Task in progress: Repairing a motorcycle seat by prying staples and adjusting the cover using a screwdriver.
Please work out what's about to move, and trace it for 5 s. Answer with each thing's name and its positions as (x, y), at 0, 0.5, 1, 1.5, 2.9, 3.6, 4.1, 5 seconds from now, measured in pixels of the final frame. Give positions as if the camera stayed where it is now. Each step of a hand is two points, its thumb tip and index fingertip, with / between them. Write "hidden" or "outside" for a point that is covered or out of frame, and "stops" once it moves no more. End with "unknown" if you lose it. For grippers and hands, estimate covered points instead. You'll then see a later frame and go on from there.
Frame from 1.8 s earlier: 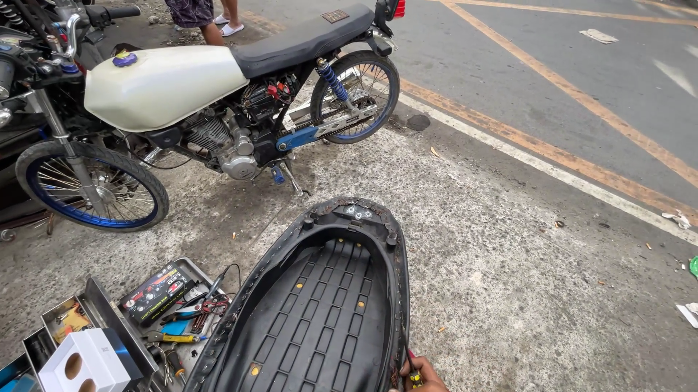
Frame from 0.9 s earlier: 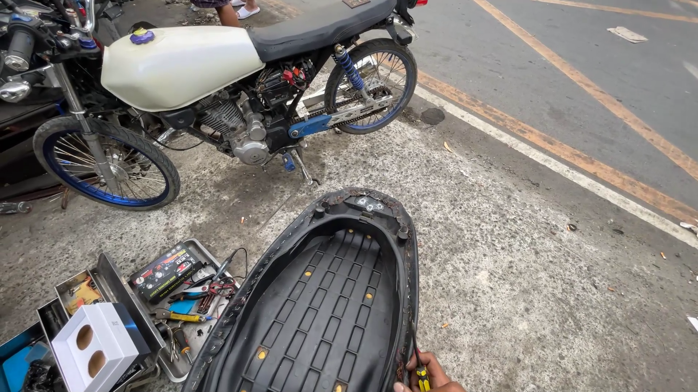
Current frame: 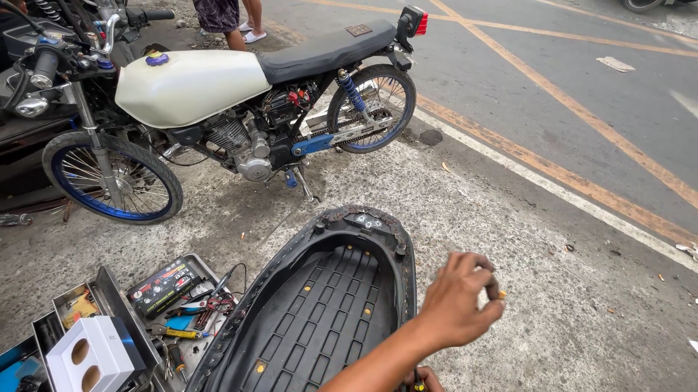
black motorcycle seat: (317, 321) (326, 321) (315, 331) (304, 363) (296, 362) (298, 362) (294, 362) (300, 359)
yellow-handled screwdriver: (418, 381) (423, 379) (413, 338) outside (424, 375) (415, 374) (422, 385) (404, 385)
left hand: (500, 302)/(491, 301) (287, 242)/(264, 232) (265, 292)/(237, 291) (250, 307)/(223, 306) (238, 312)/(217, 309) (240, 310)/(217, 305) (234, 312)/(212, 309) (244, 310)/(223, 302)
right hand: (397, 378)/(402, 378) (398, 387)/(411, 381) (396, 354)/(404, 343) outside/(434, 390) (428, 384)/(415, 380) (420, 378)/(419, 378) (429, 391)/(416, 384) (419, 366)/(424, 376)

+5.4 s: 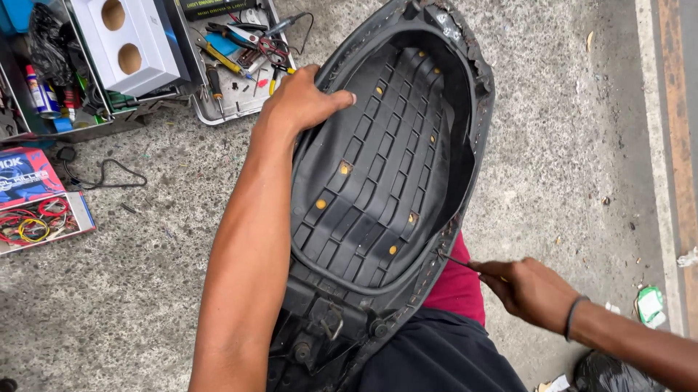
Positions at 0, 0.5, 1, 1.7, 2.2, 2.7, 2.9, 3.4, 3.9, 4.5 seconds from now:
black motorcycle seat: (380, 187) (386, 192) (381, 186) (383, 191) (387, 190) stops
yellow-handled screwdriver: (474, 268) (482, 270) (473, 266) (483, 283) (477, 273) (471, 266) (466, 263) (473, 278) (471, 267) (481, 289)
left hand: (352, 99)/(312, 65) (359, 104)/(320, 75) (358, 96)/(317, 64) (352, 104)/(314, 74) (356, 102)/(317, 73) (358, 103)/(323, 74) (363, 102)/(330, 70) (359, 102)/(319, 69) (370, 101)/(332, 67) (363, 100)/(324, 71)
right hand: (481, 278)/(467, 267) (500, 282)/(483, 267) (483, 278)/(466, 267) (494, 301)/(476, 273) (486, 285)/(469, 263) (495, 267)/(505, 285) (494, 266)/(484, 275) (477, 292)/(462, 265) (499, 273)/(486, 285) (493, 306)/(476, 279)

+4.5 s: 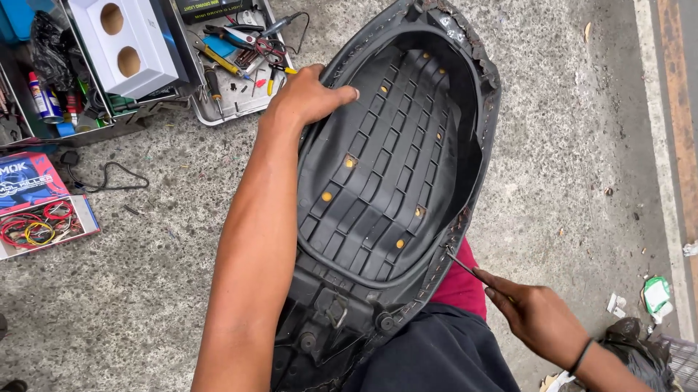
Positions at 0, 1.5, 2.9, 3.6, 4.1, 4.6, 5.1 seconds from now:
yellow-handled screwdriver: (479, 278) (468, 282) (475, 281) (468, 285) (469, 282) (460, 294) (468, 281)
left hand: (354, 93)/(316, 66) (359, 91)/(321, 62) (357, 91)/(320, 65) (352, 87)/(315, 58) (361, 92)/(331, 71) (355, 91)/(316, 62) (359, 91)/(321, 63)
right hand: (491, 295)/(474, 268) (471, 297)/(461, 270) (487, 295)/(472, 275) (474, 297)/(458, 277) (487, 293)/(469, 277) (468, 314)/(458, 285) (488, 291)/(469, 276)

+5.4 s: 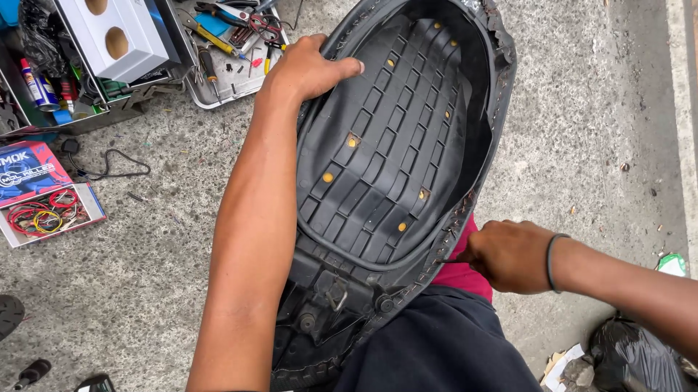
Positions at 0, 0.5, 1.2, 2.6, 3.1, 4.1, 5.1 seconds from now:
yellow-handled screwdriver: (461, 260) (478, 284) (464, 292) (463, 292) (461, 294) (456, 296) (452, 289)
left hand: (358, 67)/(318, 36) (354, 69)/(315, 40) (349, 69)/(309, 40) (349, 67)/(312, 39) (350, 68)/(312, 38) (350, 71)/(315, 39) (347, 72)/(335, 64)
right hand: (480, 262)/(495, 275) (491, 303)/(472, 282) (468, 310)/(461, 281) (474, 316)/(459, 283) (485, 320)/(462, 295) (475, 320)/(452, 295) (497, 307)/(450, 282)

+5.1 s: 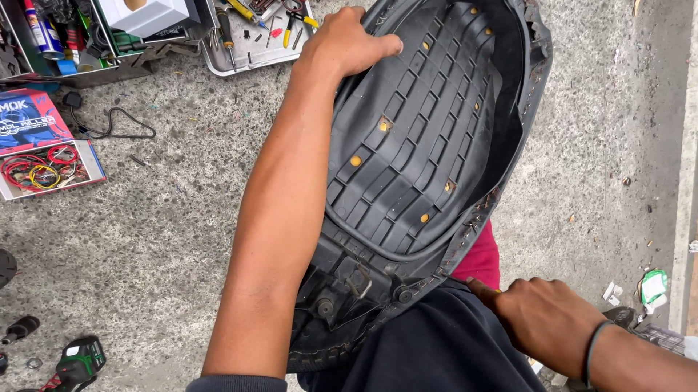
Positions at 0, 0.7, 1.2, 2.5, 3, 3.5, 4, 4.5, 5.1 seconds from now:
black motorcycle seat: (416, 157) (414, 158) (417, 155) (424, 148) (428, 152) (429, 148) (422, 141) (417, 141) (411, 132)
yellow-handled screwdriver: (468, 284) (469, 301) (471, 300) (479, 248) (494, 229) (485, 234) (534, 272) (530, 251) (515, 235)
left hand: (394, 48)/(377, 38) (395, 48)/(356, 10) (398, 45)/(353, 4) (388, 2)/outside (381, 44)/(337, 25) (519, 223)/(485, 175) (477, 237)/(460, 200) (472, 260)/(462, 238) (460, 237)/(465, 236)
right hand: (512, 307)/(465, 277) (489, 332)/(469, 294) (474, 315)/(462, 287) (463, 252)/(477, 224) (480, 230)/(486, 210) (466, 234)/(486, 212) (535, 288)/(530, 267) (541, 272)/(527, 245) (558, 254)/(519, 223)

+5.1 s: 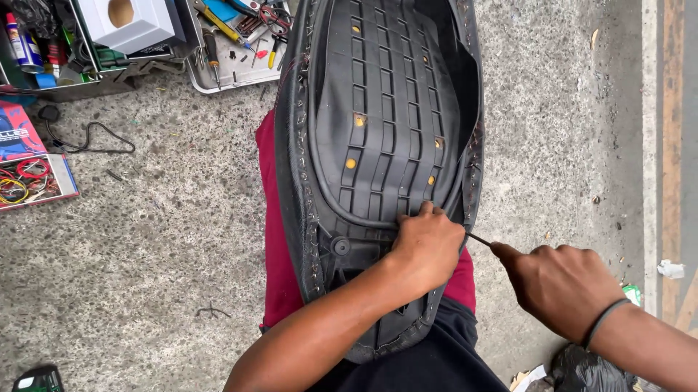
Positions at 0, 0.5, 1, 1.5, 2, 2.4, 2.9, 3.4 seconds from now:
yellow-handled screwdriver: (491, 245) (507, 244) (495, 246) (486, 241) (501, 250) (496, 244) (491, 238) (493, 239)
right hand: (532, 263)/(495, 234) (508, 254)/(494, 242) (516, 261)/(495, 237) (507, 253)/(493, 248) (504, 261)/(488, 244) (509, 264)/(497, 241) (502, 251)/(488, 239) (511, 255)/(495, 236)

